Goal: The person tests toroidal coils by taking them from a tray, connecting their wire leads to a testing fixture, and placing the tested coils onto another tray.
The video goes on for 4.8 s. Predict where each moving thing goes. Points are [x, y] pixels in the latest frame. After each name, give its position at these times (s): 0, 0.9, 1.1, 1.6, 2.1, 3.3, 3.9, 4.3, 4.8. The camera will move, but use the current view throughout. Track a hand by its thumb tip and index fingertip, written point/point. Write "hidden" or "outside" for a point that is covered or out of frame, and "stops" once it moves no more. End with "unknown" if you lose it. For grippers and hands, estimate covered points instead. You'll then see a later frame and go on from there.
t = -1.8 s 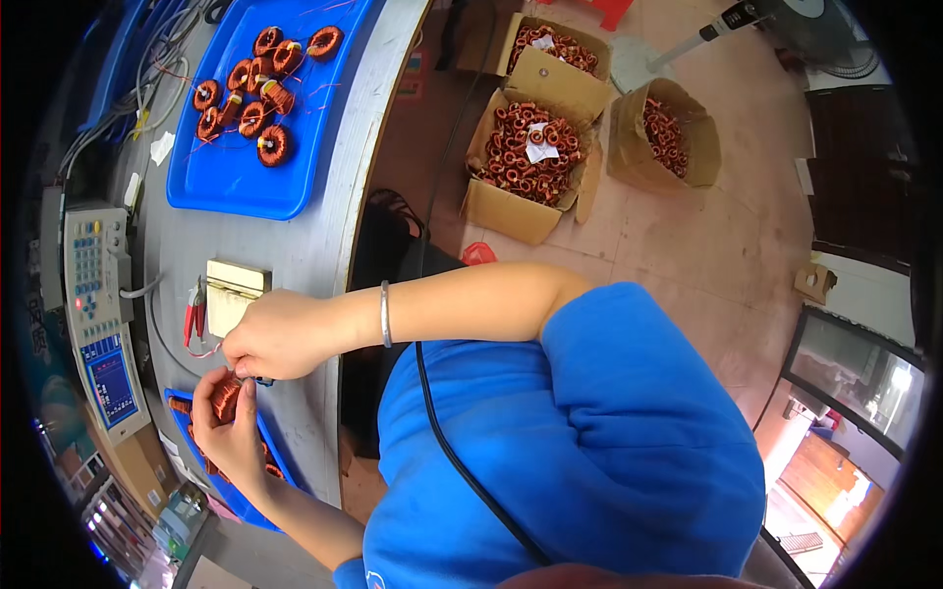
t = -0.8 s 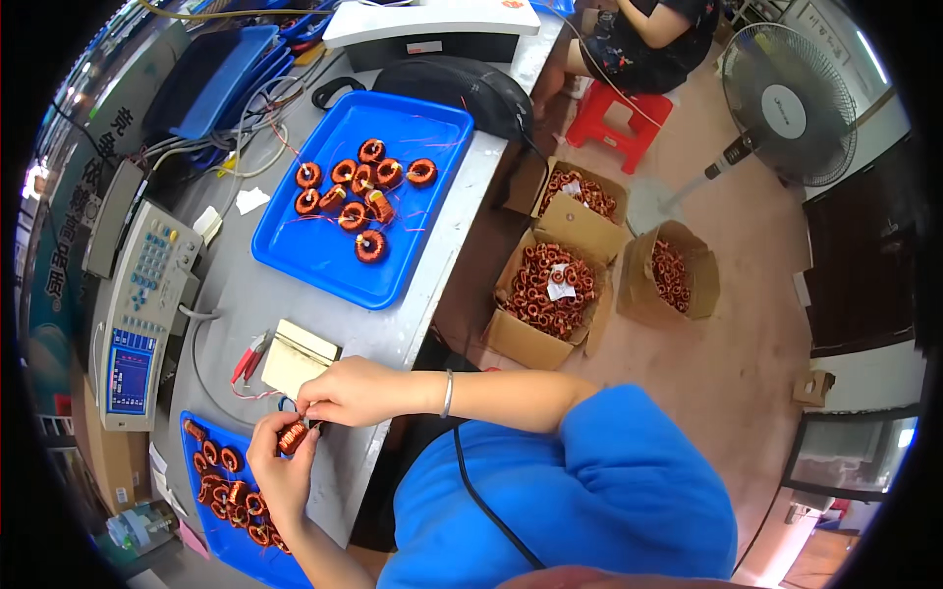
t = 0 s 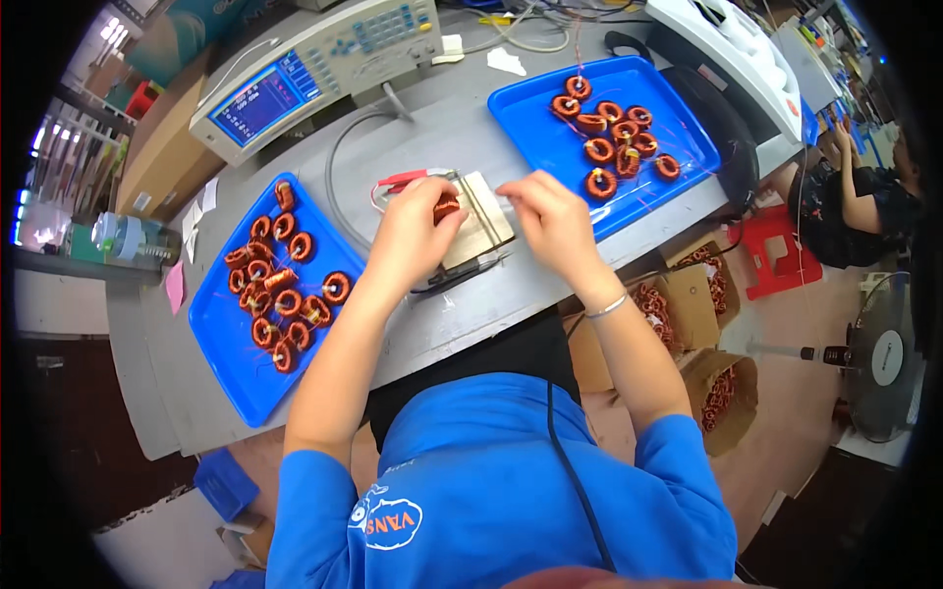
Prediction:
copper toroidal coil: [445, 211] [454, 216] [453, 218] [453, 214] [452, 210] [426, 251] [457, 261] [457, 310] [440, 357]
left hand: [458, 213]/[451, 194] [463, 222]/[449, 218] [462, 222]/[450, 219] [463, 223]/[451, 220] [467, 214]/[456, 204] [432, 254]/[431, 218] [430, 241]/[436, 191] [445, 279]/[459, 230] [409, 326]/[461, 296]
right hand: [515, 200]/[503, 192] [484, 209]/[472, 198] [482, 213]/[473, 202] [486, 213]/[474, 202] [489, 208]/[483, 192] [485, 278]/[474, 264] [509, 239]/[507, 212] [489, 280]/[489, 244] [532, 349]/[502, 323]

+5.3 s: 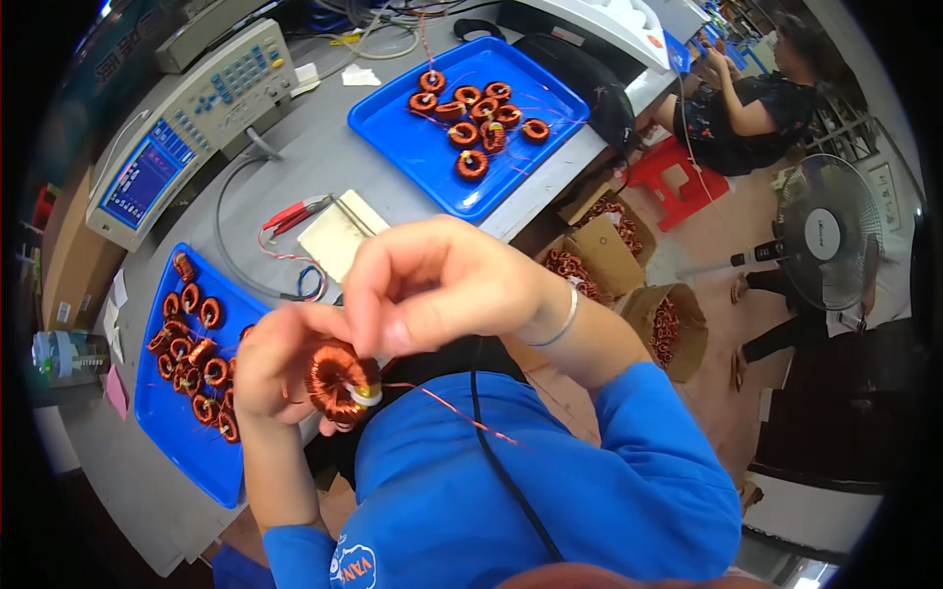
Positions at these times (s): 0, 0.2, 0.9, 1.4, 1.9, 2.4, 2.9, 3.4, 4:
copper toroidal coil: [343, 383] [339, 347] [286, 261] [339, 279] [319, 247] [337, 287] [318, 296] [323, 342] [313, 297]
left hand: [265, 302]/[363, 331] [376, 397]/[345, 303] [325, 266]/[292, 222] [391, 298]/[354, 242] [369, 257]/[316, 215] [381, 303]/[342, 256] [368, 312]/[337, 278] [358, 385]/[335, 304] [339, 305]/[330, 288]
right hand: [385, 345]/[358, 333] [353, 314]/[335, 299] [456, 200]/[428, 188] [380, 238]/[377, 235] [362, 274]/[334, 238] [379, 310]/[364, 295] [402, 286]/[358, 237] [414, 184]/[384, 175] [492, 150]/[465, 130]

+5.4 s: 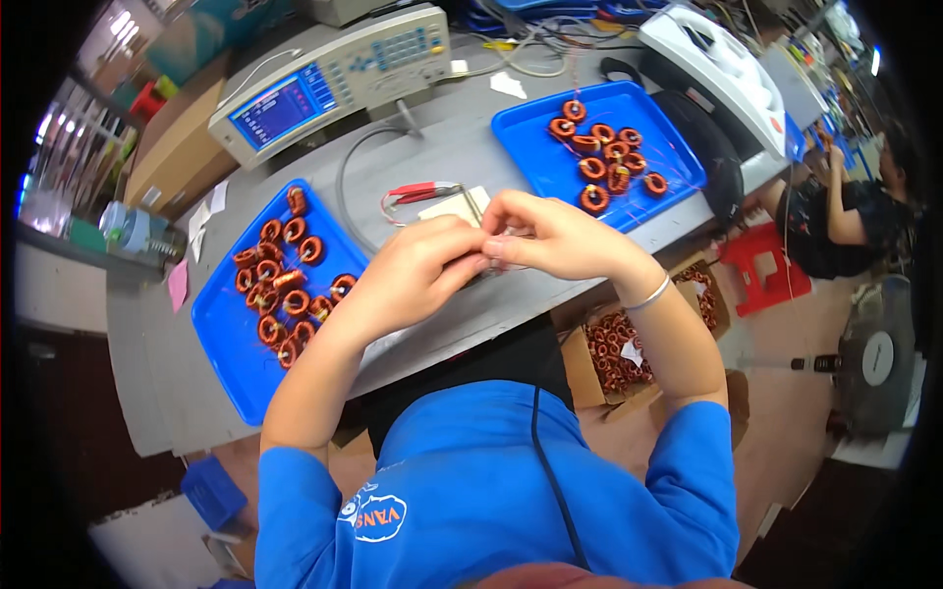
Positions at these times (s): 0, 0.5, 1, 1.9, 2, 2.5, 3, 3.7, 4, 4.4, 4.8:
copper toroidal coil: hidden [460, 215] hidden hidden hidden [621, 133] [603, 107] stops
left hand: [483, 265]/[490, 253] [467, 223]/[462, 207] [469, 231]/[458, 227] [476, 227]/[463, 224] [472, 228]/[463, 221] [313, 111]/[324, 75] [240, 218]/[247, 173] [200, 293]/[194, 228] [229, 275]/[225, 201] [270, 283]/[266, 246] [275, 217]/[266, 213]
right hand: [487, 249]/[483, 235] [501, 231]/[478, 206] [493, 223]/[478, 215] [494, 221]/[482, 215] [498, 218]/[481, 213] [624, 127]/[615, 114] [690, 135]/[683, 98] [859, 335]/[886, 310] unknown

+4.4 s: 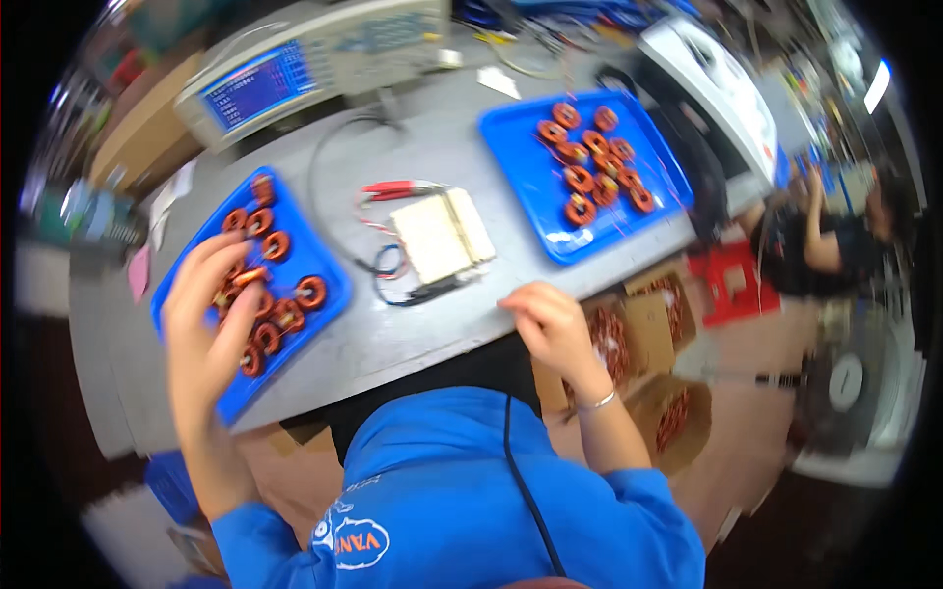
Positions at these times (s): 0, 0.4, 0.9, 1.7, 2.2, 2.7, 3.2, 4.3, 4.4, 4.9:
copper toroidal coil: [262, 190] [262, 190] [259, 197] [417, 326] [428, 305] [431, 231] [444, 242] [444, 228] stops
left hand: [233, 290]/[230, 247] [242, 206]/[232, 201] [254, 199]/[271, 179] [427, 341]/[432, 315] [439, 320]/[444, 293] [445, 241]/[442, 219] [459, 263]/[465, 233] [451, 235]/[446, 218] stops
right hand: [525, 310]/[511, 304] [452, 327]/[434, 326] [444, 322]/[421, 312] [430, 327]/[408, 292] [443, 333]/[467, 294] [474, 221]/[465, 200] [475, 227]/[470, 215] [479, 222]/[472, 211] [472, 223]/[467, 213] [470, 227]/[464, 219]

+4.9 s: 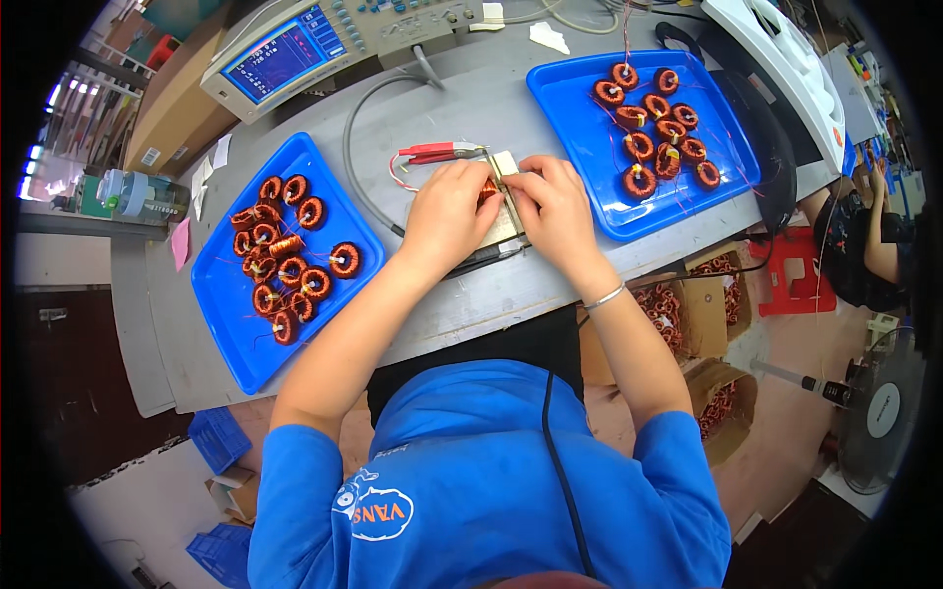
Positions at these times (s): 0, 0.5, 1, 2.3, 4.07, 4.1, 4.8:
copper toroidal coil: [488, 190] [492, 192] hidden [517, 190] [634, 107] stops
copper toroidal coil: [271, 188] [271, 188] [271, 188] [271, 188] [257, 166] [265, 181] [399, 238]
copper toroidal coil: [267, 211] [267, 211] [267, 211] [267, 211] [307, 192] [313, 207] [316, 226]
left hand: [496, 195]/[488, 181] [495, 197]/[490, 188] [501, 196]/[494, 190] [534, 203]/[526, 160] [260, 170]/[260, 153] [271, 184]/[273, 168] [436, 250]/[434, 199]
right hand: [516, 192]/[509, 183] [512, 185]/[509, 175] [515, 180]/[516, 174] [542, 214]/[528, 181] [540, 183]/[512, 171] [526, 186]/[496, 176] [468, 257]/[448, 256]

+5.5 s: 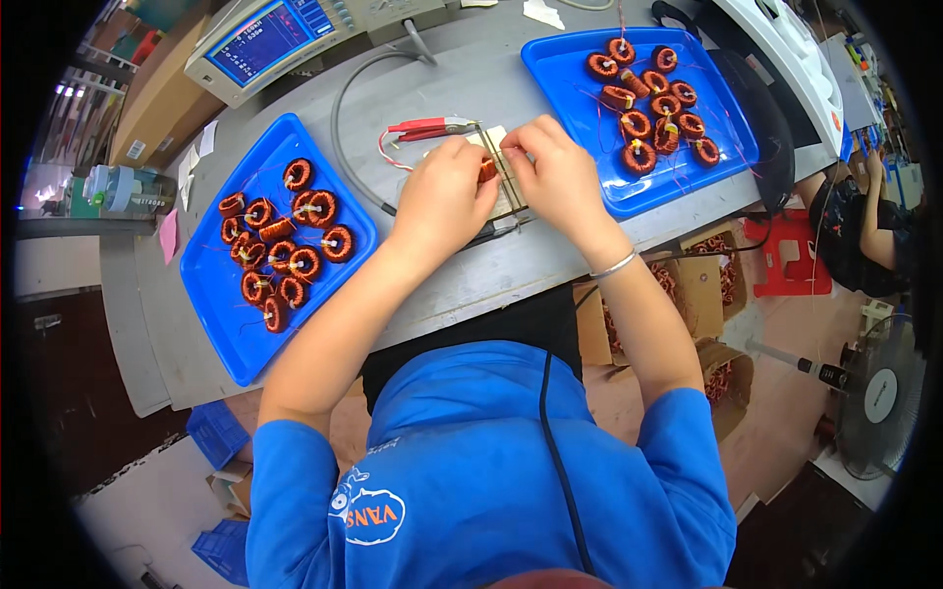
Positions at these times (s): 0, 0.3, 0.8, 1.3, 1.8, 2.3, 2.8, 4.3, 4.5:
copper toroidal coil: [485, 169] [485, 169] [482, 165] [479, 162] [601, 66] [582, 100] stops
copper toroidal coil: [298, 174] [298, 174] [298, 174] [298, 174] [298, 174] [301, 171] [236, 123] [485, 165] [476, 165]
left hand: [492, 180]/[486, 163] [488, 176]/[481, 165] [489, 176]/[479, 172] [493, 172]/[487, 159] [610, 82]/[593, 78] [310, 172]/[301, 154] [268, 104]/[274, 78] [481, 181]/[484, 156] [473, 180]/[475, 153]
right hand: [511, 149]/[513, 148] [505, 154]/[507, 154] [510, 157]/[514, 158] [516, 153]/[516, 134] [605, 196]/[590, 176] [526, 206]/[504, 197] [524, 193]/[509, 169] [508, 156]/[506, 155] [502, 153]/[500, 149]

